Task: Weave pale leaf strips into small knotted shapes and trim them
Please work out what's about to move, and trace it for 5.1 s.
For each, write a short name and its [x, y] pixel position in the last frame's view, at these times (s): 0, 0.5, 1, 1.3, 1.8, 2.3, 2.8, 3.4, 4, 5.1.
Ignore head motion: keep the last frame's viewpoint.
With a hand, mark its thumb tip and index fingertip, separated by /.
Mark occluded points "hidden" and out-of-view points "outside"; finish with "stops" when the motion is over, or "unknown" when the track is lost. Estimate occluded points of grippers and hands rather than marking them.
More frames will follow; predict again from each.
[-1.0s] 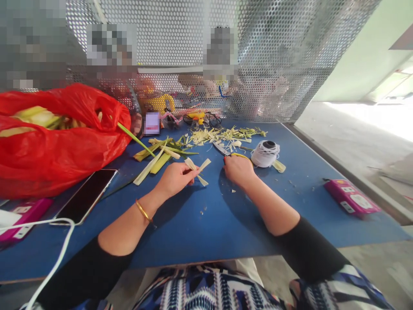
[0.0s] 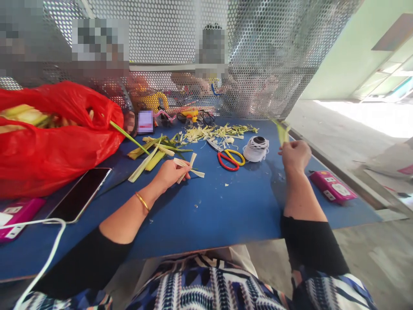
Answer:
knotted star of pale leaf strips: [190, 169] [180, 175] stops
red and yellow scissors: [225, 155] [225, 155] [225, 155] [225, 155] [225, 155] [225, 155] [223, 152] [222, 150] [205, 154] [207, 160]
long green-tipped leaf strip: [283, 133] [201, 136] [210, 133] [309, 104] [260, 179] [250, 158] stops
pale flat leaf strip: [281, 132] [199, 133] [189, 154] [226, 178] [236, 149] [199, 159] [203, 163] [186, 157] [171, 143] [179, 148]
left hand: [196, 167]/[192, 168] [204, 150]/[202, 149] [197, 155]/[197, 161] [228, 183]/[221, 189] [232, 151]/[233, 150] [193, 162]/[194, 170] [204, 165]/[201, 171] [191, 156]/[191, 156] [176, 144]/[175, 140] [183, 149]/[179, 145]
right hand: [283, 145]/[281, 148] [212, 148]/[218, 152] [221, 142]/[224, 149] [296, 128]/[292, 140] [244, 153]/[247, 160] [203, 153]/[206, 155] [206, 156]/[205, 157] [229, 156]/[230, 145] [205, 162]/[202, 161] [197, 162]/[204, 169]

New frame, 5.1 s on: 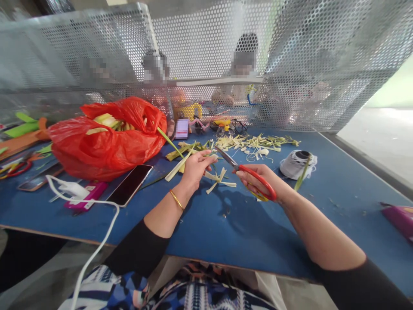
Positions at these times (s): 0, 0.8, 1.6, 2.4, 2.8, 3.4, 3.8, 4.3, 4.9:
red and yellow scissors: [244, 171] [257, 174] stops
pale flat leaf strip: [212, 155] [231, 171] [246, 163] [253, 154] [232, 163] [227, 155] [228, 159] [229, 163] [239, 164]
left hand: [217, 157]/[213, 153] [235, 171]/[228, 173] [231, 172]/[226, 177] [227, 164]/[226, 155] [233, 169]/[231, 165] [229, 167]/[226, 168] [234, 166]/[229, 173] [240, 180]/[229, 171] [236, 178]/[235, 180]
right hand: [232, 172]/[237, 180] [230, 170]/[231, 172] [262, 149]/[267, 154] [273, 150]/[270, 154] [237, 180]/[228, 181] [233, 175]/[229, 177] [234, 176]/[230, 181] [228, 173]/[233, 176] [235, 169]/[239, 178]

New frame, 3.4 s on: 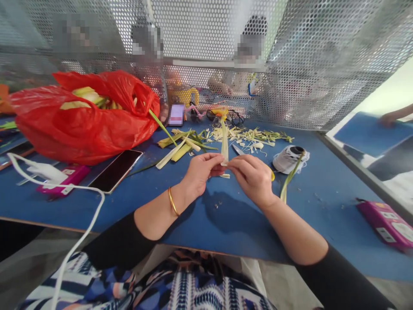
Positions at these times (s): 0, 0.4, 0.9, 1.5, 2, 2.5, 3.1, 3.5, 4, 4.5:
red and yellow scissors: [244, 157] [244, 157] [244, 157] [244, 157] [244, 157] [244, 157] [249, 164] [249, 156] stops
pale flat leaf strip: [225, 145] [225, 149] [226, 154] [236, 154] [237, 169] [242, 169] [221, 146] [213, 136] [215, 145] [216, 146]
left hand: [225, 157]/[222, 159] [231, 157]/[225, 163] [235, 171]/[225, 161] [232, 169]/[230, 171] [234, 180]/[234, 180] [237, 186]/[238, 186] [218, 154]/[220, 159] [209, 146]/[210, 151] [212, 152]/[213, 157] [211, 153]/[213, 158]
right hand: [230, 165]/[225, 167] [230, 166]/[225, 171] [225, 164]/[229, 167] [231, 159]/[235, 169] [236, 155]/[241, 162] [246, 149]/[244, 155] [253, 171]/[252, 163] [241, 164]/[242, 156] [242, 163]/[241, 162] [237, 163]/[241, 160]

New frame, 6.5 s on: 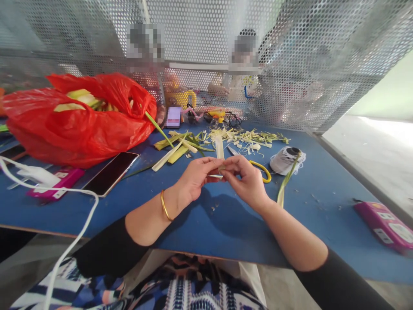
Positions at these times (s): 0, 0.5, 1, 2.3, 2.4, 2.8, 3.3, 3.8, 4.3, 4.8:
right hand: [221, 172]/[224, 168] [222, 171]/[217, 171] [227, 164]/[227, 169] [226, 165]/[232, 162] [227, 165]/[231, 164] [228, 166]/[224, 170] [228, 165]/[223, 169] [230, 164]/[225, 171] [229, 165]/[230, 167] [227, 166]/[233, 161]

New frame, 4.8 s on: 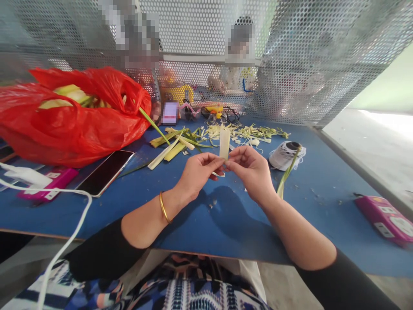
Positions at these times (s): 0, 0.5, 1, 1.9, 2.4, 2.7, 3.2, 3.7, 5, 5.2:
pale flat leaf strip: [225, 145] [221, 145] [218, 147] [221, 146] [218, 146] [218, 147] [219, 148] [221, 148] [216, 151] [217, 152]
left hand: [229, 159]/[223, 165] [224, 157]/[221, 165] [225, 160]/[221, 162] [228, 159]/[222, 163] [223, 159]/[220, 162] [221, 160]/[220, 163] [223, 160]/[223, 166] [229, 159]/[223, 168] [222, 159]/[220, 162] [222, 160]/[220, 164]
right hand: [225, 162]/[231, 157] [225, 162]/[219, 165] [227, 161]/[223, 167] [226, 161]/[229, 160] [228, 161]/[224, 165] [227, 160]/[223, 166] [225, 161]/[227, 164] [226, 162]/[228, 162] [226, 162]/[221, 165] [226, 161]/[223, 166]

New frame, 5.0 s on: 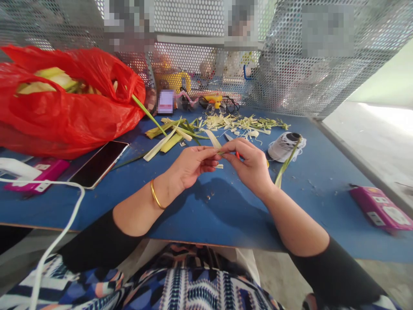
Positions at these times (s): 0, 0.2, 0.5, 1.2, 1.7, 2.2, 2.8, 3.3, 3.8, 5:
right hand: [224, 153]/[220, 157] [225, 152]/[221, 157] [226, 152]/[224, 156] [225, 153]/[228, 151] [225, 152]/[219, 155] [227, 151]/[226, 157] [225, 152]/[227, 152] [226, 151]/[222, 156] [225, 152]/[227, 154] [226, 150]/[225, 157]

